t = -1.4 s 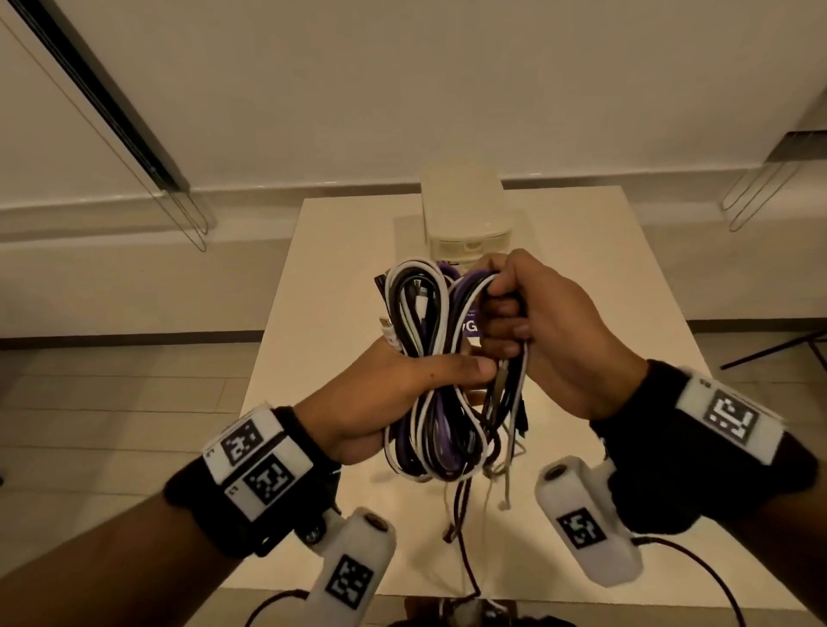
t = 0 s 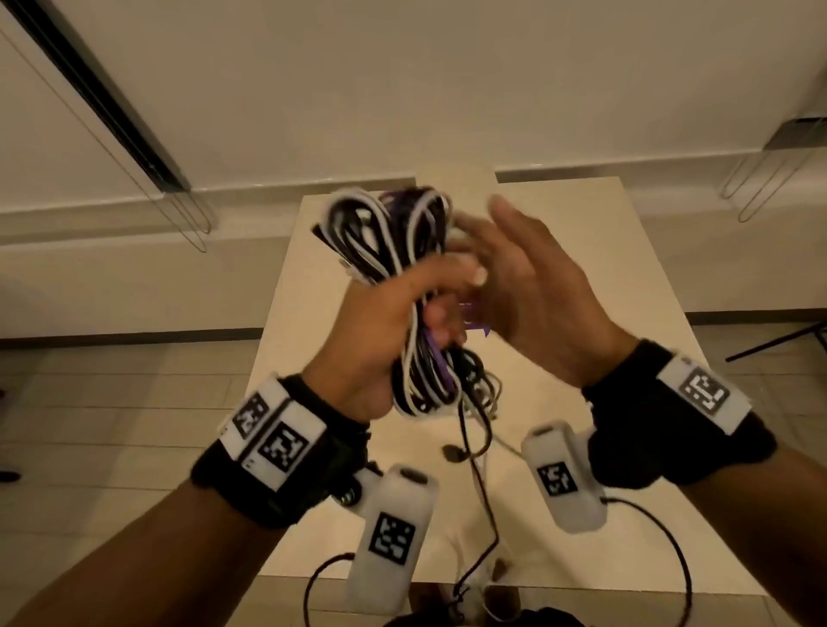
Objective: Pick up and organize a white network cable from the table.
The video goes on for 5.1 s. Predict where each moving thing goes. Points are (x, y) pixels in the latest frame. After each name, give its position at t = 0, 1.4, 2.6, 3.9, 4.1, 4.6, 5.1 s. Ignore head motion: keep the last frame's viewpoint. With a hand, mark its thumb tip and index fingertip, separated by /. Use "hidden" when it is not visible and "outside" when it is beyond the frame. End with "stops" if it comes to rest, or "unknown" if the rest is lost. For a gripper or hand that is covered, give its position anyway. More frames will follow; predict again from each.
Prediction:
bundle of black, white and purple cables: (411, 295) (435, 391) (391, 363) (375, 312) (327, 291) (411, 362) (415, 352)
left hand: (482, 274)/(467, 283) (485, 411)/(499, 384) (432, 359)/(441, 354) (416, 276)/(413, 299) (357, 253)/(348, 275) (459, 358)/(494, 349) (469, 356)/(465, 330)
right hand: (469, 219)/(415, 237) (502, 388)/(499, 393) (479, 295)/(468, 271) (465, 368)/(436, 415) (507, 394)/(499, 429) (498, 347)/(509, 363) (466, 283)/(473, 261)

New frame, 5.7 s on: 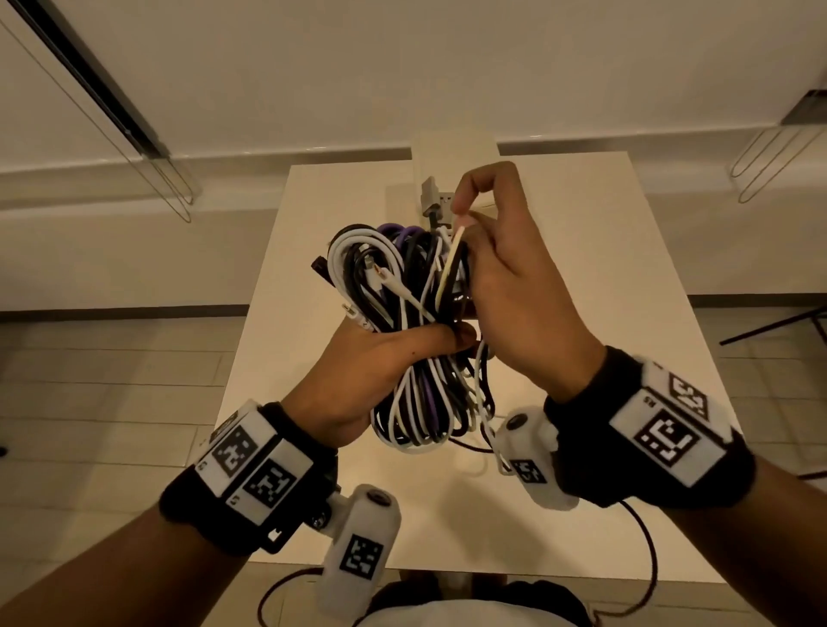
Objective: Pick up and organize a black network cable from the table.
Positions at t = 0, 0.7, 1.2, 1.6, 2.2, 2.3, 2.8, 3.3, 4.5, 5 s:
bundle of black, white and purple cables: (411, 334) (381, 314) (381, 327) (388, 329) (350, 319) (348, 318) (318, 309) (383, 326) (252, 244) (368, 347)
left hand: (463, 338)/(477, 292) (434, 307)/(436, 304) (437, 325)/(431, 313) (449, 327)/(439, 311) (399, 301)/(397, 307) (402, 304)/(398, 300) (371, 306)/(363, 293) (430, 325)/(429, 318) (283, 218)/(284, 226) (416, 343)/(403, 347)
right hand: (466, 212)/(451, 207) (481, 258)/(468, 272) (493, 267)/(537, 287) (533, 251)/(494, 268) (602, 259)/(565, 232) (600, 260)/(558, 243) (572, 339)/(576, 314) (453, 274)/(433, 232) (497, 359)/(522, 395) (449, 332)/(481, 343)

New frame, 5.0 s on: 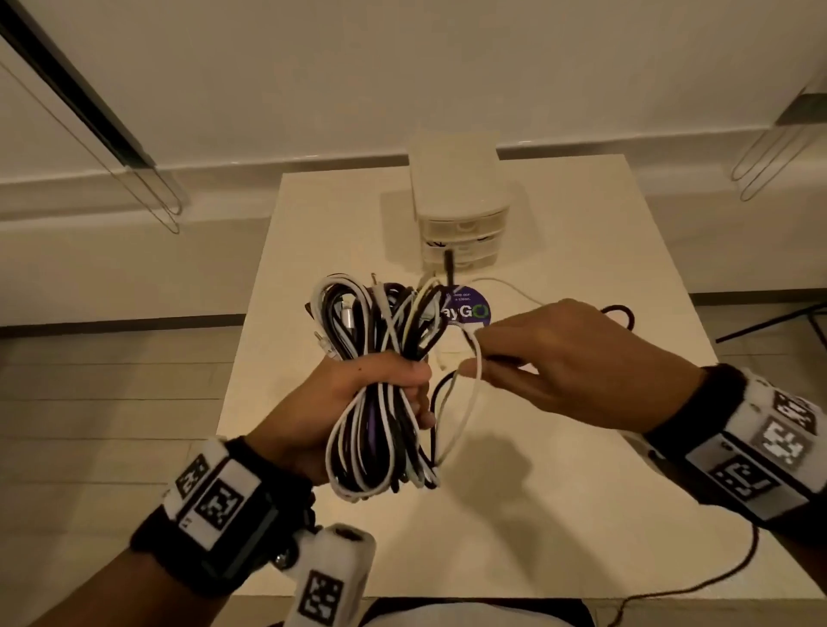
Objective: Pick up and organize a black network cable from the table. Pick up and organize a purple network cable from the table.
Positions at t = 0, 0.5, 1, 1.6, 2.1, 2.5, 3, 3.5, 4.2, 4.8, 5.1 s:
bundle of black, white and purple cables: (379, 380) (405, 387) (413, 392) (331, 380) (315, 386) (359, 404) (393, 436) (403, 431) (397, 428) (349, 347) (367, 367)
left hand: (431, 376)/(416, 378) (453, 376)/(457, 323) (457, 404)/(447, 352) (383, 386)/(367, 378) (368, 380)/(345, 372) (412, 406)/(416, 376) (439, 442)/(445, 406) (473, 426)/(471, 376) (457, 437)/(443, 388) (414, 322)/(405, 300) (426, 365)/(408, 343)
right hand: (466, 363)/(498, 371) (455, 342)/(512, 362) (468, 356)/(497, 386) (520, 336)/(503, 338) (559, 367)/(554, 380) (487, 353)/(505, 392) (464, 302)/(472, 350) (458, 294)/(429, 326) (442, 341)/(442, 365) (499, 477)/(500, 492) (570, 441)/(558, 457)

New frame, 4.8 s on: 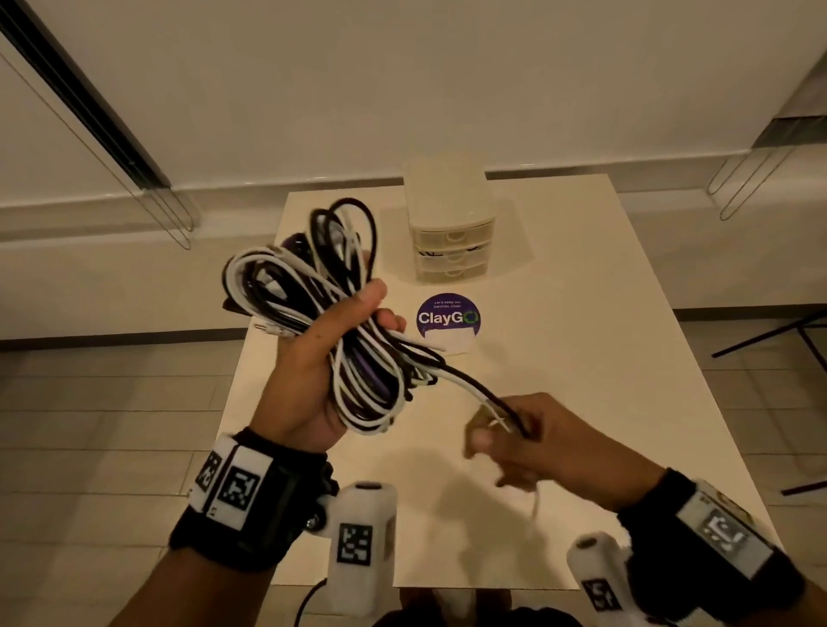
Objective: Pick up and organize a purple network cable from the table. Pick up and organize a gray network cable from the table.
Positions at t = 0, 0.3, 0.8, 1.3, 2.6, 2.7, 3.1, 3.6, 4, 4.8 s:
bundle of black, white and purple cables: (336, 321) (351, 339) (451, 374) (428, 342) (449, 308) (451, 306) (472, 314) (516, 240) (473, 193) (458, 210)
left hand: (389, 296)/(383, 281) (396, 329)/(386, 319) (497, 374)/(495, 331) (458, 343)/(451, 313) (472, 310)/(476, 310) (473, 302)/(475, 302) (488, 300)/(492, 303) (457, 287)/(456, 283) (458, 274)/(457, 273) (452, 283)/(454, 281)
right hand: (466, 437)/(469, 455) (530, 408)/(524, 428) (476, 383)/(479, 352) (422, 416)/(426, 339) (452, 313)/(439, 302) (457, 312)/(441, 299) (455, 341)/(447, 315) (497, 264)/(510, 260) (479, 223)/(478, 196) (460, 233)/(476, 220)

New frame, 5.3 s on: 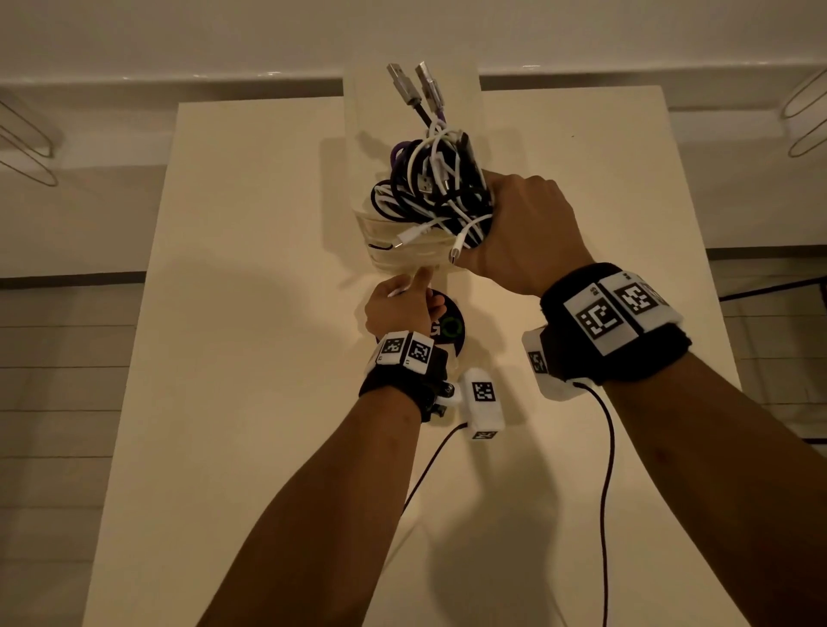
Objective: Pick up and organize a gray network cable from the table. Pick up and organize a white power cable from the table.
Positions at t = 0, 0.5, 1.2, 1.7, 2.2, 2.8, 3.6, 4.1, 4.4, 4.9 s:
bundle of black, white and purple cables: (437, 186) (432, 191) (429, 182) (432, 183) (434, 191) (444, 333) (424, 298) (418, 315) stops
translucent plastic drawer: (416, 266) (414, 268) (425, 315) (423, 330) (422, 325) (417, 318) stops
left hand: (429, 268)/(415, 278) (418, 262)/(414, 273) (432, 382)/(433, 389) (419, 401)/(424, 410) (412, 391)/(414, 398) (413, 362)/(367, 311) (430, 294)/(414, 253) (412, 297)/(398, 267) (416, 299)/(374, 241) (398, 283)/(400, 255)
right hand: (436, 237)/(461, 199) (431, 235)/(460, 199) (437, 235)/(461, 199) (437, 239)/(462, 203) (434, 243)/(461, 205) (410, 369)/(426, 347) (400, 312)/(430, 302) (421, 294)/(461, 281) (439, 263)/(469, 238) (452, 271)/(455, 263)

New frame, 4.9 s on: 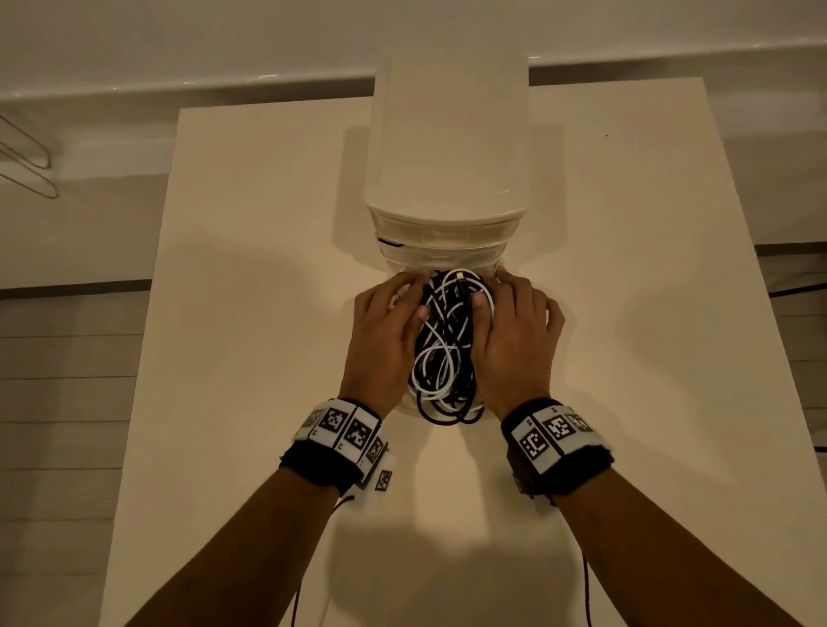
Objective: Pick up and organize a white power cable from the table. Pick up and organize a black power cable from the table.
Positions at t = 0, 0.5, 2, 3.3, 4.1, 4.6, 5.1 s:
bundle of black, white and purple cables: (448, 343) (444, 345) (456, 337) (453, 330) (462, 330) (454, 328) (448, 330)
left hand: (423, 306)/(424, 274) (420, 300)/(419, 288) (460, 369)/(461, 327) (436, 314)/(413, 261) (460, 326)/(442, 279) (434, 314)/(436, 266) (433, 307)/(433, 257)
right hand: (484, 293)/(484, 282) (479, 292)/(488, 293) (481, 312)/(476, 281) (481, 306)/(486, 287) (465, 324)/(482, 287) (470, 327)/(484, 280) (463, 316)/(469, 273)

